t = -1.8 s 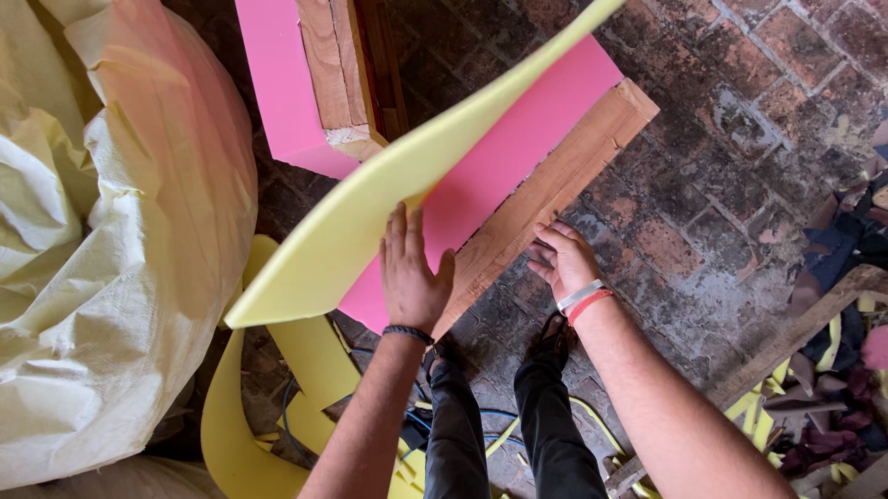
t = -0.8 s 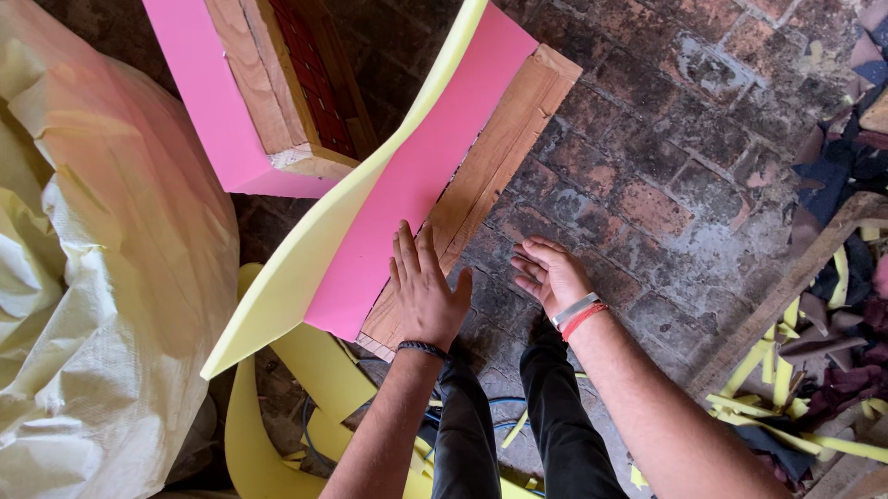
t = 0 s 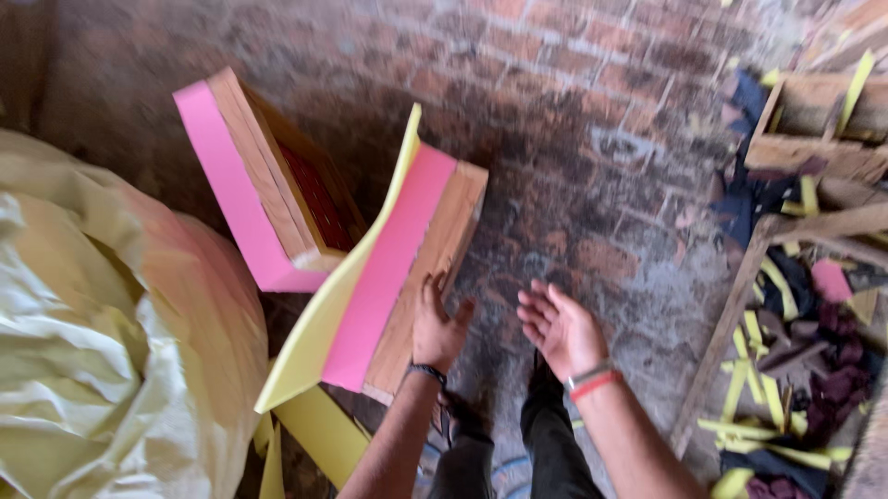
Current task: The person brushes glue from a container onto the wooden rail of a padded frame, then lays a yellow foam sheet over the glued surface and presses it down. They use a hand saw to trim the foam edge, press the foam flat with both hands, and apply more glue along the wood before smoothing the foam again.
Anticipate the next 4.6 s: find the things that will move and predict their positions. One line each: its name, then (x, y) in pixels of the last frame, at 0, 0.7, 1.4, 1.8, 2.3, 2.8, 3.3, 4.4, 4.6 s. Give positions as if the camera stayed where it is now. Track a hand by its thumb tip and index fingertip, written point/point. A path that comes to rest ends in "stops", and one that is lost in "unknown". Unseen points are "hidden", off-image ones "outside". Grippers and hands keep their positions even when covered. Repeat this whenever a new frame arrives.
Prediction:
glue can with foam grip: hidden outside outside outside outside outside (729, 3) (389, 343) (357, 348)
wooden glue brush: hidden outside outside outside outside outside outside (502, 253) (460, 253)
left hand: (470, 300)/(440, 272) (622, 286)/(596, 236) (797, 84)/(781, 58) outside outside outside (672, 63)/(665, 120) (387, 369)/(411, 399) (354, 377)/(379, 397)
right hand: (557, 290)/(536, 289) (831, 283)/(782, 269) outside outside outside outside outside (572, 265)/(566, 267) (520, 261)/(515, 261)

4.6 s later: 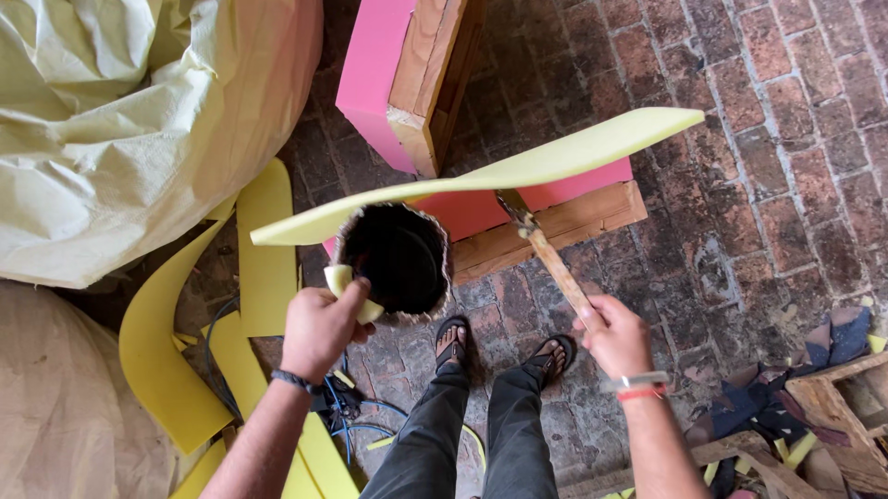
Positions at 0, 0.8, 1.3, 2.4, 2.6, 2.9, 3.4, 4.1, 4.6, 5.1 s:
glue can with foam grip: (391, 263) (371, 234) (359, 278) (339, 335) (339, 341) (358, 330) (401, 299) (383, 279) (388, 281) (392, 279)
wooden glue brush: (548, 258) (599, 212) (497, 251) (401, 249) (494, 245) (457, 287) (496, 301) (568, 247) (526, 297) (557, 299)
left hand: (363, 282)/(368, 318) (344, 252)/(350, 291) (333, 301)/(342, 338) (325, 356)/(334, 400) (323, 363)/(333, 406) (341, 345)/(345, 393) (408, 311)/(391, 332) (365, 288)/(370, 325) stops
right hand: (583, 311)/(577, 306) (622, 270)/(621, 260) (545, 295)/(548, 284) (466, 267)/(462, 264) (554, 275)/(555, 268) (515, 324)/(514, 320) (572, 312)/(558, 297) (587, 306)/(585, 299) (589, 333)/(591, 325) (585, 350)/(589, 351)

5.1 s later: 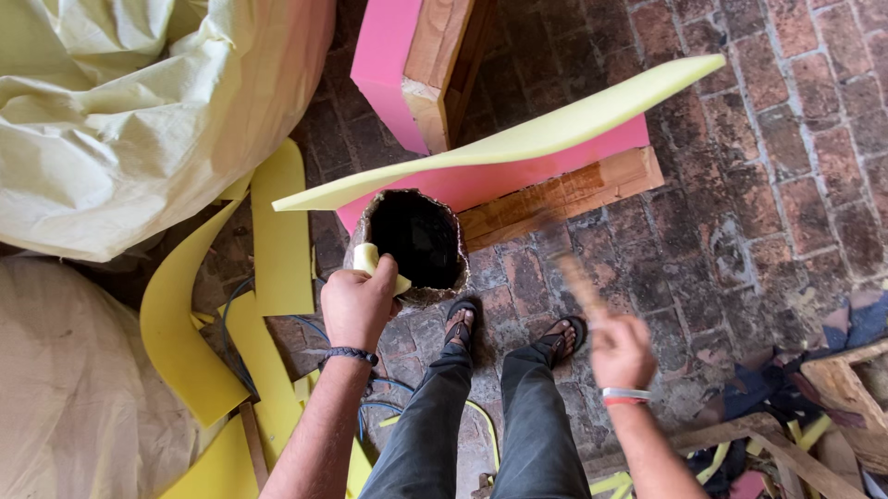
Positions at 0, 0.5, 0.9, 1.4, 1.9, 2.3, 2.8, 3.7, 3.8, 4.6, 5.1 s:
glue can with foam grip: (409, 247) (411, 248) (419, 252) (411, 256) (401, 265) (402, 260) (408, 268) (364, 299) (351, 306) (353, 290) (336, 272)
wooden glue brush: (572, 274) (652, 251) (661, 231) (661, 210) (669, 221) (671, 218) (666, 248) (529, 281) (541, 273) (431, 270) (480, 251)
left hand: (388, 257)/(392, 292) (390, 261)/(392, 301) (404, 265)/(404, 302) (395, 271)/(395, 310) (380, 282)/(383, 320) (383, 278)/(385, 316) (386, 284)/(389, 325) (339, 326)/(356, 356) (329, 332)/(348, 363) (358, 301)/(363, 333) (326, 284)/(345, 312)
right hand: (599, 327)/(603, 327) (660, 311)/(672, 310) (673, 293)/(688, 283) (681, 265)/(694, 260) (688, 280)/(702, 271) (690, 277)/(703, 267) (676, 305)/(692, 296) (549, 330)/(557, 318) (547, 330)/(556, 319) (495, 277)/(501, 268) (551, 277)/(545, 265)

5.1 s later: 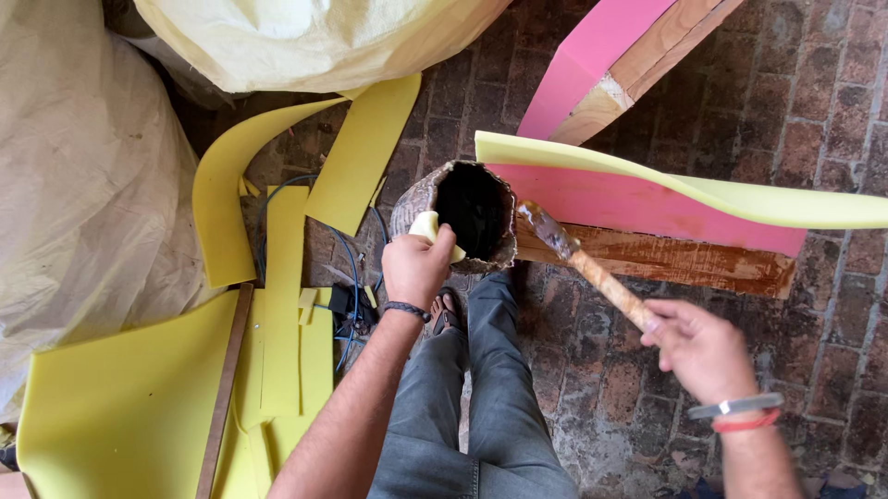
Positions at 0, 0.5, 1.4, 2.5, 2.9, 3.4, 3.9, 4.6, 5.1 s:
glue can with foam grip: (458, 218) (424, 222) (436, 202) (442, 213) (442, 216) (439, 216) (438, 219) (436, 227) (431, 224)
wooden glue brush: (588, 268) (548, 238) (542, 278) (572, 310) (630, 339) (596, 329) (552, 282) (535, 251) (779, 314)
left hand: (447, 224)/(442, 257) (396, 240)/(405, 273) (413, 223)/(420, 256) (420, 232)/(428, 269) (422, 239)/(429, 273) (418, 236)/(428, 272) (417, 238)/(424, 273) (413, 245)/(420, 280) (405, 240)/(412, 276)
right hand: (650, 325)/(644, 311) (589, 284)/(593, 275) (583, 325)/(586, 316) (595, 362)/(601, 358) (615, 390)/(625, 392) (599, 390)/(603, 387) (571, 340)/(577, 339) (572, 296)/(569, 293) (799, 348)/(794, 344)

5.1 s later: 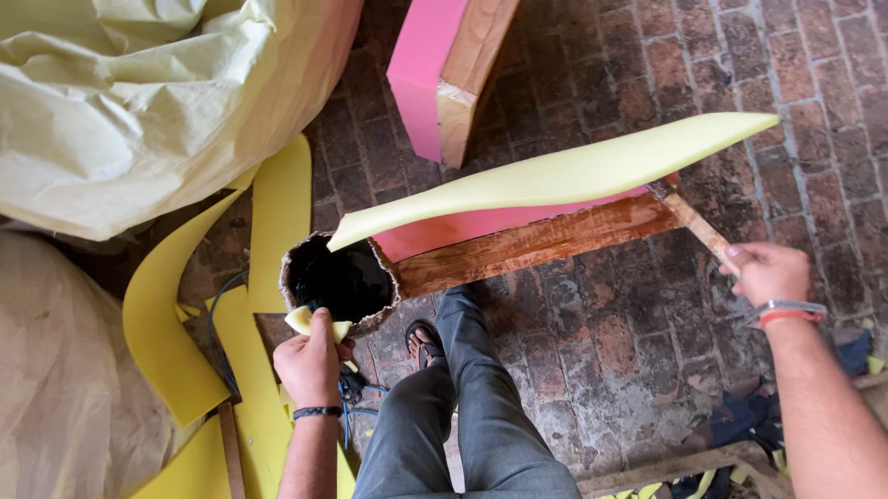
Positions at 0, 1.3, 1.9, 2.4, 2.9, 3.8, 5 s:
glue can with foam grip: (340, 284) (306, 346) (287, 367) (303, 345) (313, 347) (328, 342) (487, 285)
wooden glue brush: (694, 225) (478, 319) (406, 284) (425, 278) (435, 288) (616, 295) (547, 303)
left hand: (320, 310)/(343, 340) (283, 372)/(304, 405) (261, 391)/(286, 421) (275, 371)/(297, 402) (285, 372)/(307, 405) (299, 372)/(320, 408) (456, 299)/(446, 347)
right hand: (723, 248)/(719, 246) (518, 350)/(520, 346) (460, 317)/(465, 314) (460, 303)/(468, 302) (473, 311)/(478, 306) (633, 335)/(637, 338) (571, 328)/(572, 334)

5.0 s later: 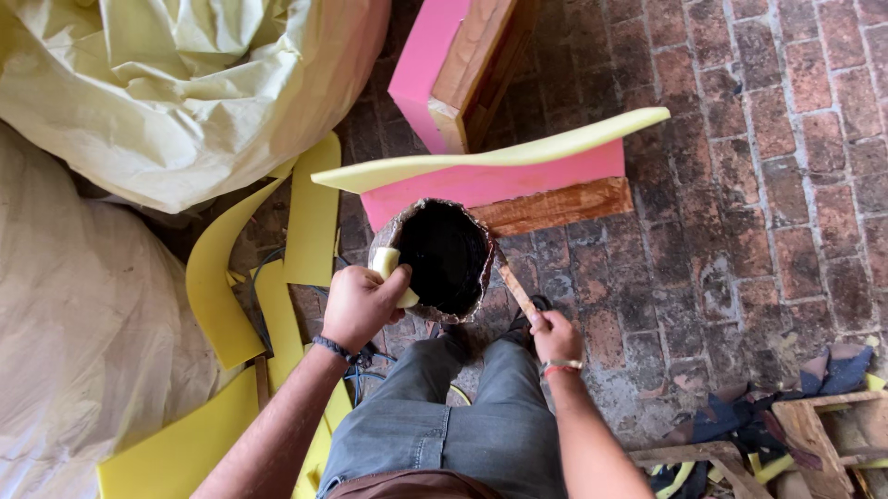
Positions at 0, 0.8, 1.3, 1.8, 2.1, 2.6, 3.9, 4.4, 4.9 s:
glue can with foam grip: (434, 261) (529, 208) (584, 157) (694, 232) (860, 414) outside hidden hidden hidden
wooden glue brush: (515, 287) (624, 266) (622, 254) (779, 411) outside outside hidden hidden hidden
left hand: (407, 268)/(402, 304) (496, 204)/(482, 243) (550, 149)/(522, 184) (660, 211)/(617, 234) (841, 384)/(774, 382) outside (493, 297)/(483, 294) (407, 294)/(407, 292) (344, 295)/(348, 298)
right hand: (532, 309)/(534, 315) (637, 301)/(632, 310) (626, 286)/(658, 286) (740, 480)/(777, 475) outside outside outside (714, 395)/(807, 341) (522, 230)/(560, 137)

